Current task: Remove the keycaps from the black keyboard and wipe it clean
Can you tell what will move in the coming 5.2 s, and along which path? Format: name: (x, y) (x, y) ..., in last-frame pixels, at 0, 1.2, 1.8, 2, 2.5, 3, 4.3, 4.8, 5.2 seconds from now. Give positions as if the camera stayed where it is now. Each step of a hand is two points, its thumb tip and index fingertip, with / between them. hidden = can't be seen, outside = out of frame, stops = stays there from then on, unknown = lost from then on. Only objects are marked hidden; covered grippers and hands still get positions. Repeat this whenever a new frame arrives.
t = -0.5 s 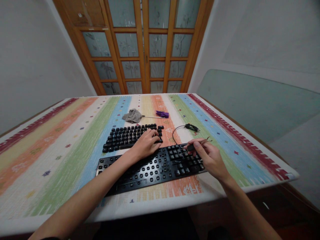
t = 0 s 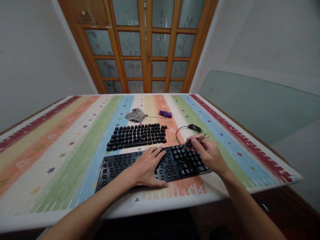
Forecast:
wire keycap puller with black handle: (191, 143) (171, 142) (164, 133) (165, 132) (169, 132) (172, 131) (189, 121) (189, 121) (196, 119)
black keycap: (173, 149) (173, 149) (173, 149) (164, 149) (165, 144) (164, 138) hidden hidden hidden
left hand: (166, 189)/(167, 152) (160, 183)/(163, 152) (160, 183)/(163, 156) (159, 184)/(162, 156) (161, 181)/(162, 151) (167, 144)/(164, 135) (170, 120)/(171, 120) stops
right hand: (192, 140)/(189, 148) (167, 145)/(165, 145) (159, 135)/(162, 141) (161, 132)/(163, 139) (167, 127)/(166, 134) (175, 127)/(170, 131) (191, 116)/(186, 121) (190, 117)/(186, 121) (199, 113)/(194, 118)

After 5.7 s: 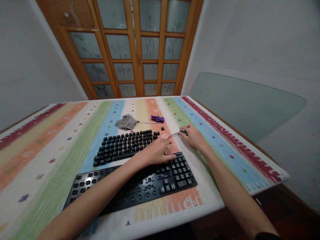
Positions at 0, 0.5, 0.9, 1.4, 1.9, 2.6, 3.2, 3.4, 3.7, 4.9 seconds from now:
wire keycap puller with black handle: (184, 132) (192, 139) (203, 155) (200, 141) (175, 147) (172, 149) (164, 150) (164, 150) (163, 144) (169, 147)
bundled black keyboard cable: (186, 135) (196, 144) (209, 166) (205, 164) stops
left hand: (176, 158)/(173, 148) (172, 196)/(174, 162) (172, 195)/(173, 162) (167, 195)/(165, 155) (157, 169)/(157, 161) (158, 172)/(159, 162) (158, 173)/(161, 161) (158, 173)/(160, 162) (158, 173)/(160, 163) (164, 168)/(161, 157)
right hand: (180, 132)/(180, 130) (186, 140)/(188, 141) (194, 157)/(200, 159) (197, 142)/(197, 150) (165, 151)/(168, 151) (161, 152)/(165, 154) (159, 157)/(160, 158) (160, 155)/(160, 157) (158, 148)/(160, 152) (167, 150)/(165, 151)

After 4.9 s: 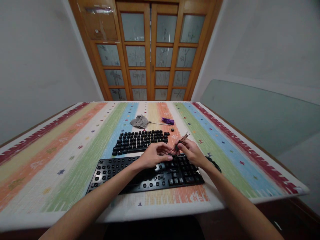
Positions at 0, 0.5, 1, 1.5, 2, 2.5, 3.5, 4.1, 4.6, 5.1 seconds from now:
wire keycap puller with black handle: (179, 143) (184, 132) (188, 130) (196, 130) (194, 131) (193, 132) (192, 133) (191, 134) (189, 137) (184, 145)
black keycap: (171, 153) (173, 143) (177, 138) (177, 125) (176, 129) stops
left hand: (175, 160)/(172, 152) (174, 145)/(175, 144) (176, 139)/(178, 141) (176, 126)/(176, 126) (176, 130)/(176, 130) (175, 131)/(175, 130) (176, 130)/(176, 130) (173, 131)/(172, 130) (175, 130)/(174, 126) (170, 149)/(171, 148)
right hand: (178, 145)/(175, 147) (178, 136)/(178, 138) (183, 133)/(183, 136) (190, 132)/(190, 133) (188, 133)/(189, 134) (187, 134)/(188, 136) (186, 136)/(186, 137) (186, 137)/(186, 138) (184, 141)/(183, 141) (179, 150)/(177, 149)

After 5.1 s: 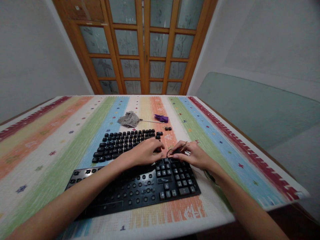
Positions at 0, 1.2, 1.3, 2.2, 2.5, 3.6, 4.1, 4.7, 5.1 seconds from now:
wire keycap puller with black handle: (178, 149) (172, 147) (171, 145) (179, 143) (182, 141) (184, 141) (182, 142) (174, 154) (167, 158)
black keycap: (166, 160) (166, 160) (166, 159) (167, 152) (166, 151) (173, 128) stops
left hand: (162, 154)/(164, 153) (162, 163)/(165, 161) (162, 162)/(165, 161) (166, 154)/(165, 157) (165, 153)/(162, 154) (171, 128)/(170, 128) (171, 129)/(171, 127) (158, 148)/(160, 149) (150, 169)/(155, 167)
right hand: (172, 156)/(170, 154) (167, 151)/(167, 153) (166, 149)/(166, 152) (175, 145)/(173, 147) (178, 142)/(177, 143) (177, 145)/(176, 146) (177, 146)/(176, 148) (167, 160)/(165, 160) (160, 167)/(160, 164)

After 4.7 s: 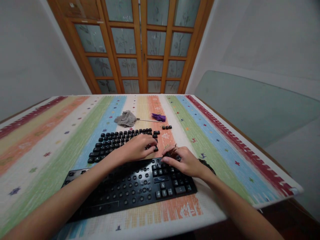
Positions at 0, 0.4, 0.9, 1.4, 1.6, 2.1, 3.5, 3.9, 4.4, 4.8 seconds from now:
wire keycap puller with black handle: (170, 153) (163, 157) (161, 154) (156, 148) (159, 147) (165, 149) (185, 138) (191, 136) stops
black keycap: (154, 167) (154, 167) (154, 167) (154, 167) (155, 165) (155, 161) (162, 148) (162, 133) (164, 129) (165, 130)
left hand: (155, 148)/(157, 149) (146, 169)/(151, 167) (147, 172)/(151, 169) (147, 172)/(151, 169) (148, 171)/(151, 167) (155, 168)/(157, 163) (163, 152)/(167, 150) (162, 135)/(166, 134) (164, 131)/(166, 132) (163, 131)/(166, 126)
right hand: (163, 159)/(162, 159) (156, 166)/(156, 164) (155, 160)/(155, 160) (151, 154)/(155, 158) (153, 153)/(156, 157) (160, 156)/(159, 156) (188, 137)/(183, 135) (193, 134)/(188, 133) stops

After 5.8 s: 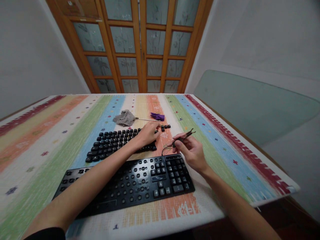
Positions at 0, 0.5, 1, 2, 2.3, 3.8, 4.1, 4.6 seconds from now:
wire keycap puller with black handle: (179, 141) (167, 152) (165, 154) (165, 151) (162, 151) (171, 146) stops
black keycap: (158, 165) (158, 165) (158, 165) (158, 165) (157, 164) (158, 152) stops
left hand: (158, 132)/(161, 131) (150, 162)/(154, 162) (151, 167)/(156, 165) (148, 167)/(155, 168) (149, 167)/(156, 166) (160, 156)/(157, 147) stops
right hand: (175, 142)/(173, 141) (160, 160)/(160, 157) (157, 162)/(159, 157) (159, 158)/(160, 156) (158, 155)/(159, 156) (169, 148)/(167, 145) (169, 148)/(168, 146) (171, 145)/(169, 142)

